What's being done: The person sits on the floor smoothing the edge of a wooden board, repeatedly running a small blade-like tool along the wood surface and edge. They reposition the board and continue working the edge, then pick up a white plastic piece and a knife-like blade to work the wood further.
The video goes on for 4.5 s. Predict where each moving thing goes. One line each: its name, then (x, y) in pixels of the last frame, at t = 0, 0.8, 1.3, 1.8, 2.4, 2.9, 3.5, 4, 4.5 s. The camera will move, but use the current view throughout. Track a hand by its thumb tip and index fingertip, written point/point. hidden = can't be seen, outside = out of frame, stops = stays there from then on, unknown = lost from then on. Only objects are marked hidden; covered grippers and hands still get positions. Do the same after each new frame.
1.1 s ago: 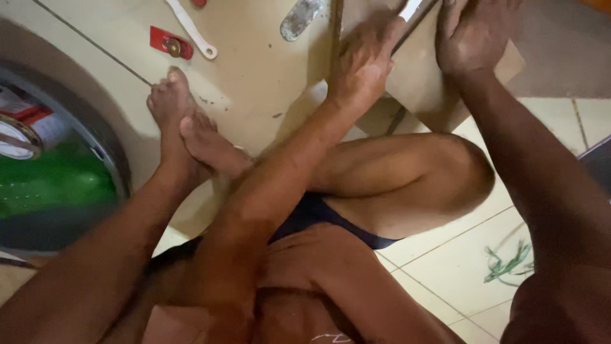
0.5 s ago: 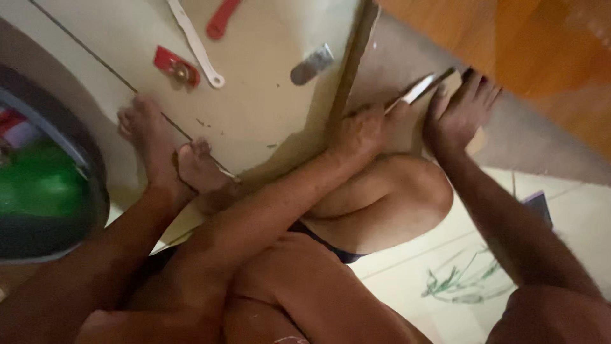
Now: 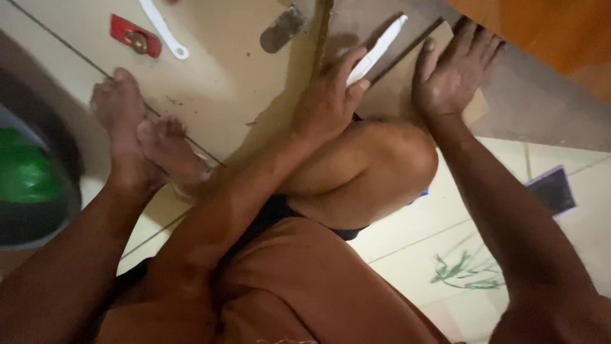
white utility knife: (374, 53) (375, 76) (380, 73) (379, 73) (363, 94) (376, 73) (378, 72) (377, 73) (363, 91)
left hand: (366, 86)/(362, 51) (354, 89)/(368, 66) (350, 94)/(373, 66) (362, 95)/(384, 61) (346, 117)/(369, 82) (352, 101)/(374, 68) (353, 96)/(377, 66) (354, 99)/(379, 67) (343, 113)/(360, 76)
right hand: (431, 41)/(479, 13) (434, 46)/(464, 25) (435, 47)/(464, 25) (430, 44)/(469, 15) (425, 46)/(456, 22) (428, 43)/(456, 21) (426, 42)/(461, 17) (426, 43)/(458, 18) (419, 39)/(452, 13)

